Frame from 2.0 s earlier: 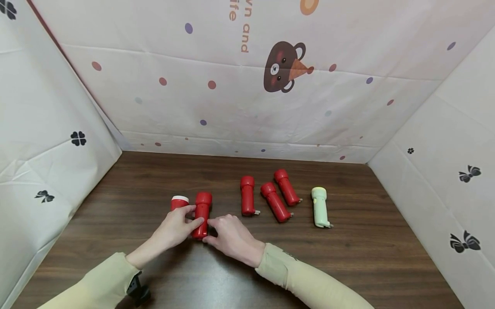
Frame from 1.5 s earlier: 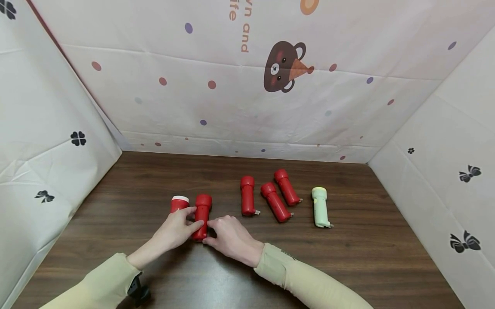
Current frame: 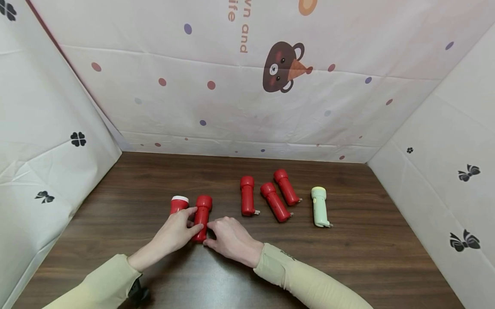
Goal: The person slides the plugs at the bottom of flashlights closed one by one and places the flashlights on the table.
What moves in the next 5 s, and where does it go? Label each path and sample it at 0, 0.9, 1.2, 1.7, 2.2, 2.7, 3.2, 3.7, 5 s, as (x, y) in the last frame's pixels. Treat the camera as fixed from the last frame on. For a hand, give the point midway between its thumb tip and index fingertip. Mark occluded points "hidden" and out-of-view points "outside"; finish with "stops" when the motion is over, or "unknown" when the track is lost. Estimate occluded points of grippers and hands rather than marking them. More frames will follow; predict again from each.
left hand: (200, 221) (200, 214) (203, 205) (210, 198) (224, 193) (239, 189) (245, 187) (248, 186) (250, 194)
right hand: (209, 243) (208, 239) (207, 232) (221, 228) (241, 219) (253, 212) (256, 208) stops

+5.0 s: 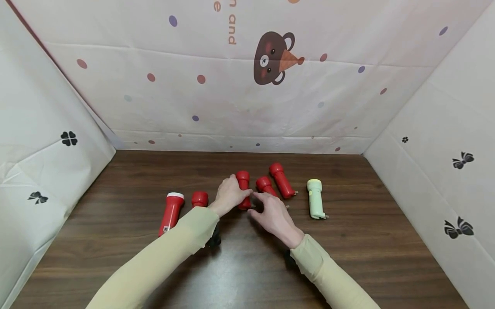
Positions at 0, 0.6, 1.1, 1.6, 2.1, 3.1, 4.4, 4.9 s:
red flashlight: (244, 191) (242, 190) (242, 190) (243, 186) (242, 185) (239, 184) (232, 191) (231, 194)
left hand: (245, 189) (244, 190) (242, 187) (242, 182) (242, 181) (241, 183) (231, 190) (230, 192)
right hand: (253, 203) (250, 204) (250, 202) (248, 201) (248, 199) (245, 203) (241, 215) (241, 216)

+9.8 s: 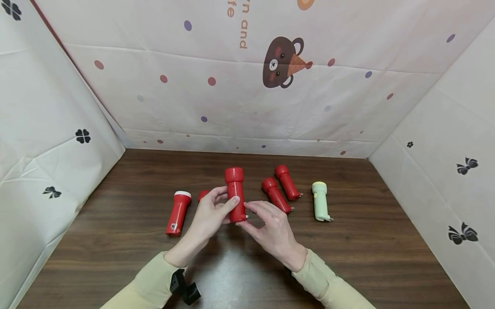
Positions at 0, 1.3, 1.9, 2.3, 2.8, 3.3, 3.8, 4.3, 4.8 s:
red flashlight: (235, 195) (236, 195) (235, 195) (234, 197) (234, 200) (233, 204) (233, 206) stops
left hand: (235, 195) (236, 195) (235, 195) (235, 197) (234, 200) (232, 204) (232, 207) stops
right hand: (241, 217) (241, 217) (240, 217) (239, 218) (237, 221) (237, 223) (237, 225) stops

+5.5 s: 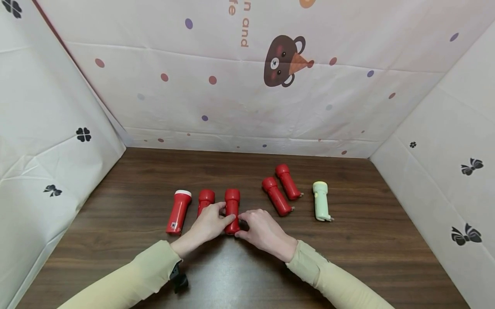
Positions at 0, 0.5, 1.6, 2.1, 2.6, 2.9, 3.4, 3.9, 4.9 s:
left hand: (231, 213) (231, 214) (231, 216) (232, 213) (235, 207) (241, 205) (249, 203) (259, 204) (268, 203)
right hand: (238, 232) (238, 233) (238, 232) (238, 230) (246, 220) (253, 213) (266, 202) (273, 197) (277, 199)

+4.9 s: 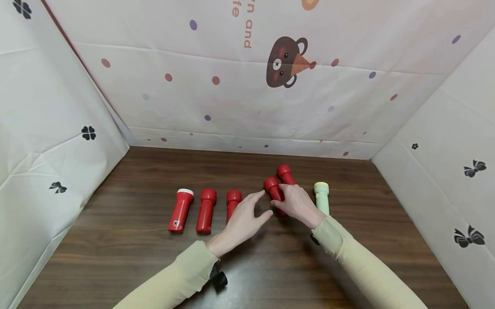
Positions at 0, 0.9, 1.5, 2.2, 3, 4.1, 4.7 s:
red flashlight: (278, 197) (278, 196) (280, 189) (284, 184) (286, 184) (280, 194) (278, 197)
left hand: (270, 203) (271, 202) (276, 200) (285, 201) (288, 203) (280, 216) (278, 218)
right hand: (278, 199) (281, 195) (284, 188) (289, 184) (291, 185) (284, 199) (282, 201)

